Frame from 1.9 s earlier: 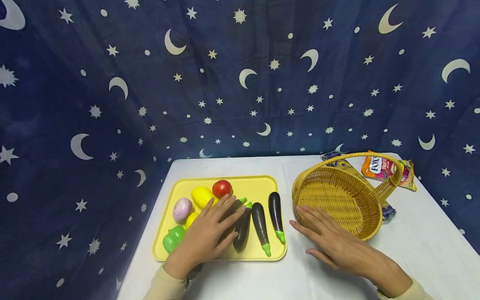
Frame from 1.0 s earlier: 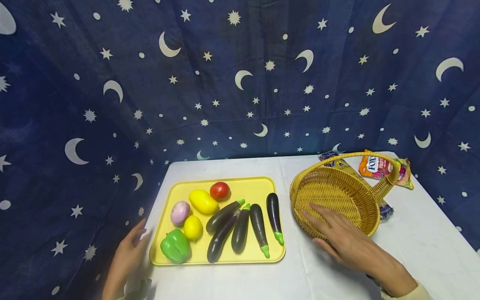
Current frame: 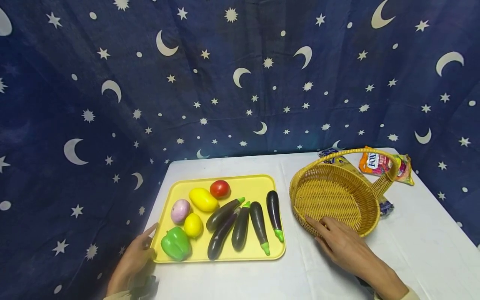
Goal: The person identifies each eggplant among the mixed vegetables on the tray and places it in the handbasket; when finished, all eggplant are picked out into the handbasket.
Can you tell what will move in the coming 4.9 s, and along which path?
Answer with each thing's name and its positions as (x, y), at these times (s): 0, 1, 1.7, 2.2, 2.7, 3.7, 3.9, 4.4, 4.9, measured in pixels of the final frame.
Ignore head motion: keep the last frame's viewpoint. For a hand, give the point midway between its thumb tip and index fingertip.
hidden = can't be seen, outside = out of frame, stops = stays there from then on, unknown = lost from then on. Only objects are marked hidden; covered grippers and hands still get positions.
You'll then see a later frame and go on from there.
dark eggplant with green stem: (259, 226) (259, 226) (259, 226) (259, 226) (257, 216) stops
wicker handbasket: (336, 198) (332, 200) (328, 203) stops
right hand: (312, 229) (308, 231) (302, 232) (267, 224) (253, 225) (259, 223) stops

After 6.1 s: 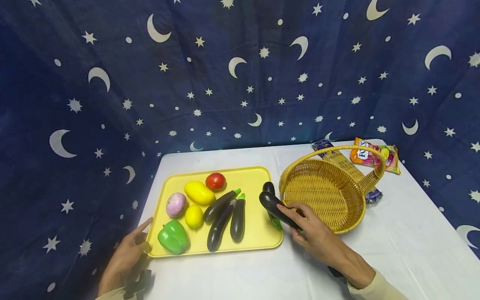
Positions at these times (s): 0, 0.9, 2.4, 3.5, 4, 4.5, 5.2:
dark eggplant with green stem: (279, 211) (309, 203) (301, 178) (302, 183) (302, 183) (303, 183) (308, 183)
right hand: (287, 219) (317, 209) (310, 179) (308, 177) (309, 178) (310, 178) (322, 185)

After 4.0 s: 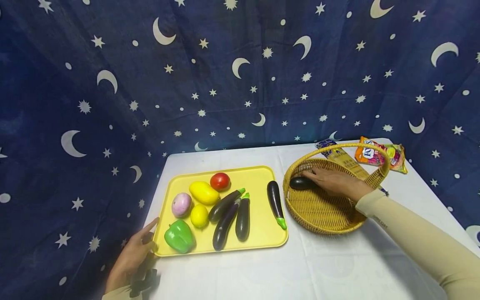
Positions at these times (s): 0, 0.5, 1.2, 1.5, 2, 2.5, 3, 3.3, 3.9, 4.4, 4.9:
dark eggplant with green stem: (243, 218) (243, 218) (243, 218) (243, 218) (243, 218) (243, 218) (242, 223) (241, 223) (239, 224) (234, 223) (235, 224)
right hand: (313, 178) (314, 178) (325, 184) (295, 209) (258, 225) (241, 216) (242, 215) (240, 215) (235, 213) (237, 217) (238, 218)

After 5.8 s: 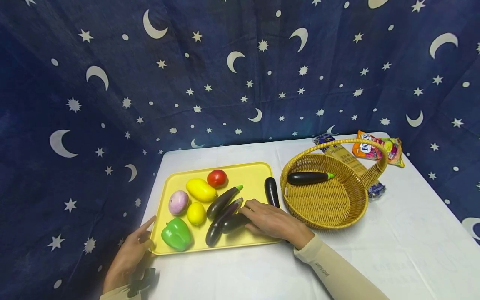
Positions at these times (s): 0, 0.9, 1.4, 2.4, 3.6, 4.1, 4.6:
dark eggplant with green stem: (238, 221) (256, 233) (290, 212) (315, 182) (306, 189) stops
right hand: (244, 222) (267, 233) (299, 214) (324, 179) (310, 181) stops

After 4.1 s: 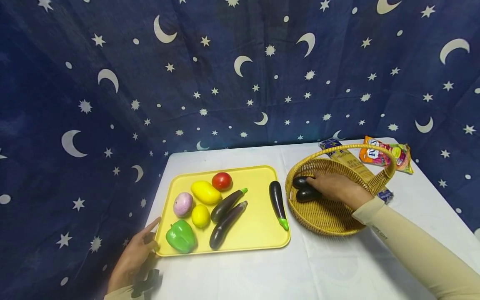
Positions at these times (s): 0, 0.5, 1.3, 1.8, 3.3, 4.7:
dark eggplant with green stem: (311, 194) (310, 194) (324, 198) stops
right hand: (317, 187) (317, 186) (319, 193) (270, 225) (229, 203) (240, 203)

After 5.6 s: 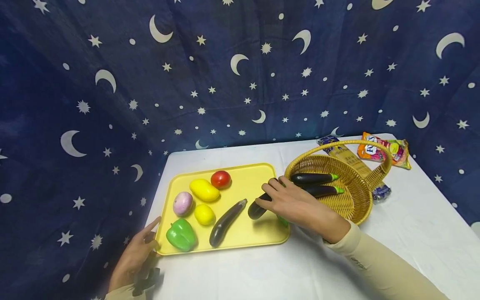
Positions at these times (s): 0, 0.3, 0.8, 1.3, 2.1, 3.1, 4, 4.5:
dark eggplant with green stem: (261, 205) (271, 205) (295, 199) (310, 195) (316, 198) stops
right hand: (269, 202) (279, 203) (307, 198) (322, 192) (325, 191) (324, 190) (323, 189) (323, 184)

